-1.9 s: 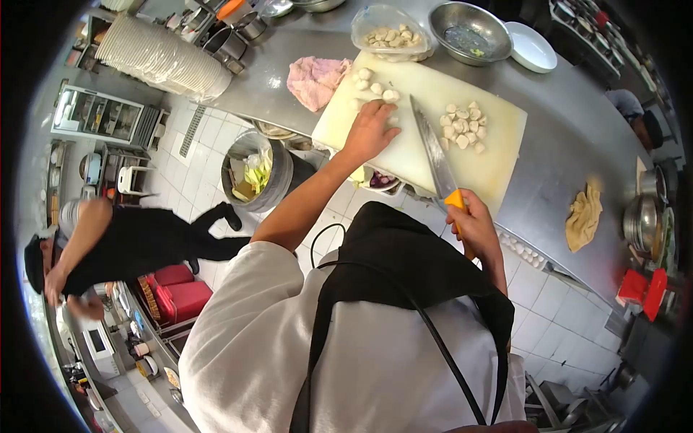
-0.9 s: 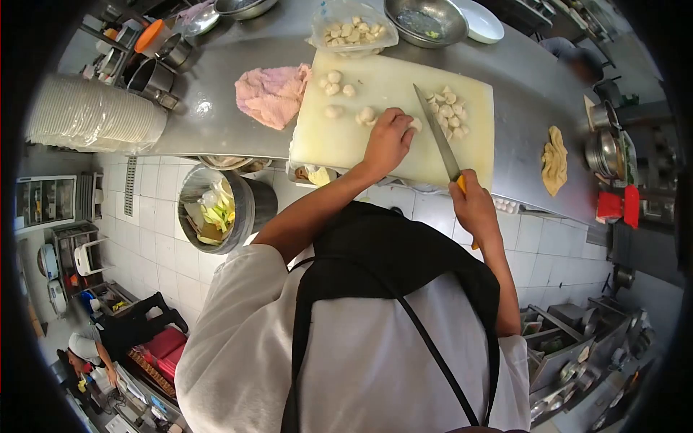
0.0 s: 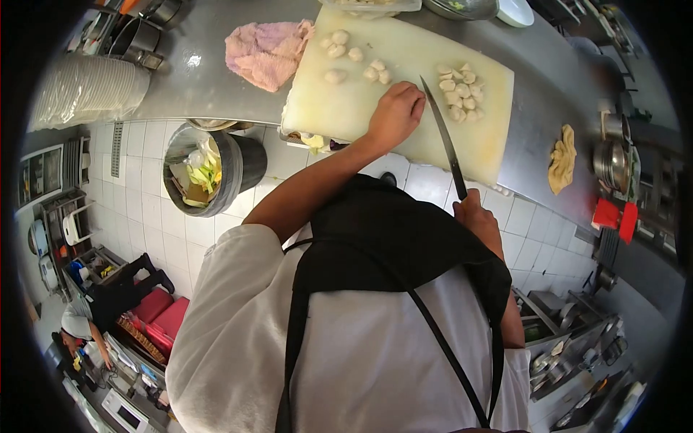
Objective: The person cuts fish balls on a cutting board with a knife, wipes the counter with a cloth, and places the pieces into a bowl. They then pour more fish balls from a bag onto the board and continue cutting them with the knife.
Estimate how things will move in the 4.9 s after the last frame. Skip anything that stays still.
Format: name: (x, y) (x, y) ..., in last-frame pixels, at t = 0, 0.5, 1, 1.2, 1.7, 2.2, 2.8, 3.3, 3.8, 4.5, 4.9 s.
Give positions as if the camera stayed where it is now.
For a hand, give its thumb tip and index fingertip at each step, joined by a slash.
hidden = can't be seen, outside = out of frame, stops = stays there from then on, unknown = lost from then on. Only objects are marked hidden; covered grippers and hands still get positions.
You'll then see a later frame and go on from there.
long knife with orange handle: (457, 173) (462, 145) (450, 170) (458, 168) (456, 167) (455, 173) (454, 173) (449, 170) (450, 161) (442, 176) (441, 176)
white fish ball: (420, 97) (434, 84) (434, 84) hidden hidden hidden hidden hidden hidden hidden hidden
small bunch of white fish balls: (377, 73) (377, 73) (382, 75) (394, 77) (413, 89) (411, 98) (411, 95) (413, 90) (426, 97) (390, 106) (390, 105)
left hand: (421, 101)/(422, 98) (418, 103)/(421, 93) (393, 88)/(396, 70) (398, 90)/(403, 78) (421, 103)/(424, 83) (412, 98)/(411, 89) (412, 93)/(411, 88) (410, 92)/(410, 87) (417, 95)/(417, 88) (395, 108)/(393, 94) (394, 107)/(394, 92)
right hand: (456, 207)/(468, 204) (461, 173)/(472, 164) (450, 198)/(459, 191) (456, 195)/(466, 185) (456, 194)/(465, 188) (457, 201)/(464, 197) (455, 200)/(466, 201) (449, 194)/(457, 193) (449, 186)/(458, 182) (446, 205)/(457, 204) (445, 207)/(457, 203)

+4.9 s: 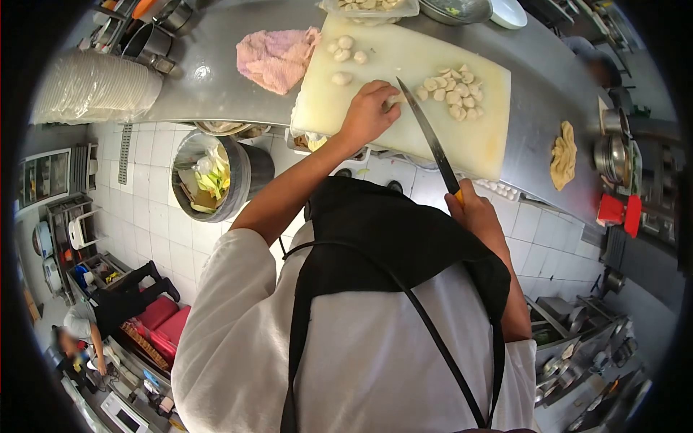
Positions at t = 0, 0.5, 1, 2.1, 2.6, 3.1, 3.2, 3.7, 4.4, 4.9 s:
long knife with orange handle: (445, 169) (442, 165) (442, 157) (437, 167) (430, 158) (507, 140) (498, 128) (491, 118) stops
pile of cut fish ball pieces: (456, 92) (456, 92) (456, 92) (456, 92) (456, 92) (456, 92) (455, 89) (447, 86) (411, 2) outside
left hand: (397, 105)/(397, 92) (397, 106)/(397, 92) (395, 105)/(394, 89) (386, 98)/(387, 92) (388, 97)/(388, 93) (435, 109)/(425, 72) (443, 105)/(431, 66) (455, 86)/(448, 69) outside outside
right hand: (450, 198)/(461, 194) (446, 195)/(458, 191) (444, 182)/(455, 178) (443, 196)/(454, 195) (435, 181)/(445, 183) (500, 158)/(511, 149) (487, 149)/(504, 136) (438, 99)/(451, 62) outside outside

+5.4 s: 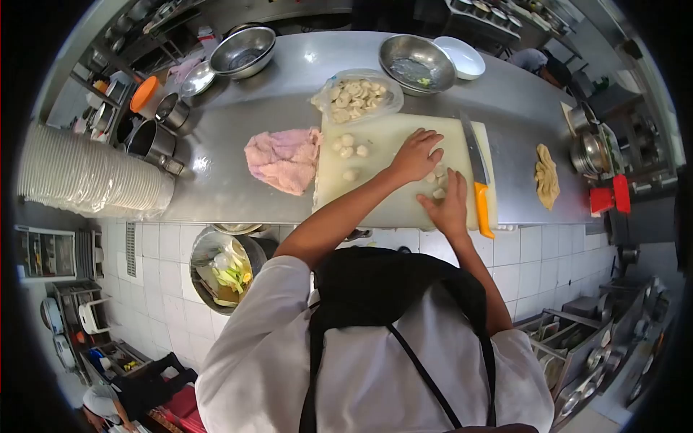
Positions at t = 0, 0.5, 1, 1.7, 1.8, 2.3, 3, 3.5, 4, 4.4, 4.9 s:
long knife with orange handle: (478, 173) (478, 173) (478, 173) (478, 173) (478, 173) (478, 173) (478, 173) (477, 178) (495, 194) (510, 236) (504, 247)
small handful of cut fish ball pieces: (439, 182) (425, 170) (426, 172) (361, 96) (361, 96) hidden hidden hidden hidden hidden hidden
white fish ball: (351, 175) (351, 175) (351, 175) (351, 175) (351, 175) (359, 173) (404, 176) (436, 179) (449, 176) (458, 187) (452, 191)
cluster of white fish balls: (344, 145) (344, 145) (344, 145) (344, 145) (344, 145) (352, 146) hidden hidden (382, 162) stops
left hand: (438, 150)/(439, 138) (417, 157)/(420, 149) (420, 155)/(416, 148) (345, 75)/(346, 77) (345, 109)/(339, 102) (360, 153)/(357, 137) (397, 167)/(409, 151) (410, 170)/(415, 141) (452, 184)/(450, 172) (452, 187)/(451, 180) (451, 187)/(449, 182)
right hand: (421, 195)/(449, 168) (418, 169)/(425, 149) (426, 159)/(422, 152) (380, 80)/(377, 77) (394, 106)/(393, 102) (355, 177)/(364, 149) (415, 167)/(424, 154) (477, 210)/(489, 193) (503, 215)/(504, 207) (520, 253)/(523, 250) (517, 265)/(520, 261)

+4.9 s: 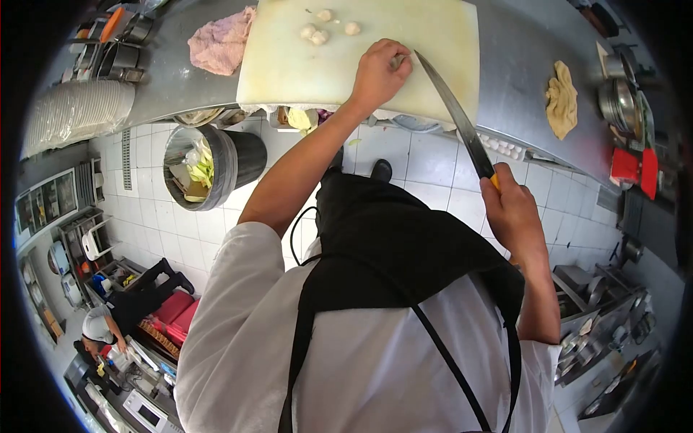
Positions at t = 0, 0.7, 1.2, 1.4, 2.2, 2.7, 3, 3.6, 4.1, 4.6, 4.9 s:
long knife with orange handle: (478, 154) (455, 119) (456, 143) (452, 149) (437, 117) (433, 132) (447, 126) (447, 149) (437, 139) (423, 114) (422, 117)
white fish ball: (402, 61) (410, 57) (386, 64) (380, 67) (381, 61) (417, 56) stops
white fish ball: (352, 28) (352, 28) (352, 28) (352, 28) (352, 28) (355, 19) (375, 52) (375, 65) (372, 67) (367, 42) (366, 48)
left hand: (406, 59)/(405, 53) (409, 62)/(408, 53) (380, 67)/(378, 62) (380, 67)/(380, 64) (374, 63)/(374, 57) (359, 32)/(361, 22) (380, 65)/(382, 53) (375, 67)/(373, 62) (372, 66)/(372, 61) (381, 32)/(377, 23) (393, 33)/(382, 12)
right hand: (488, 181)/(495, 179) (462, 139)/(469, 142) (467, 178)/(479, 178) (463, 181)/(475, 181) (443, 141)/(451, 141) (440, 158)/(450, 156) (455, 153)/(462, 142) (459, 182)/(465, 167) (445, 165)/(450, 153) (440, 149)/(438, 134) (438, 147)/(434, 135)

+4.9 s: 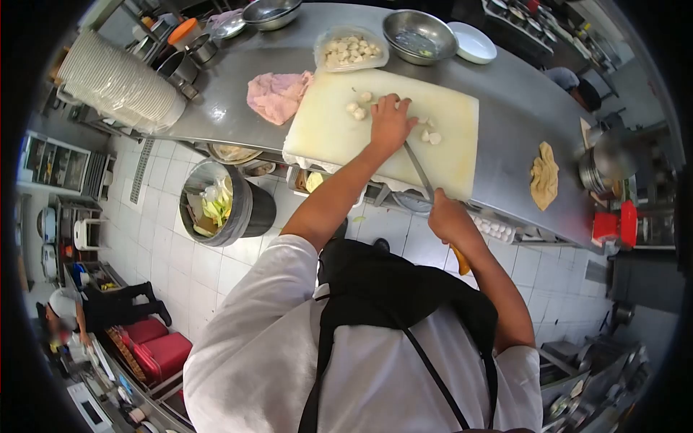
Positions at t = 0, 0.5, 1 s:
left hand: (415, 119)/(409, 102) (366, 121)/(365, 103) (373, 105)/(368, 90)

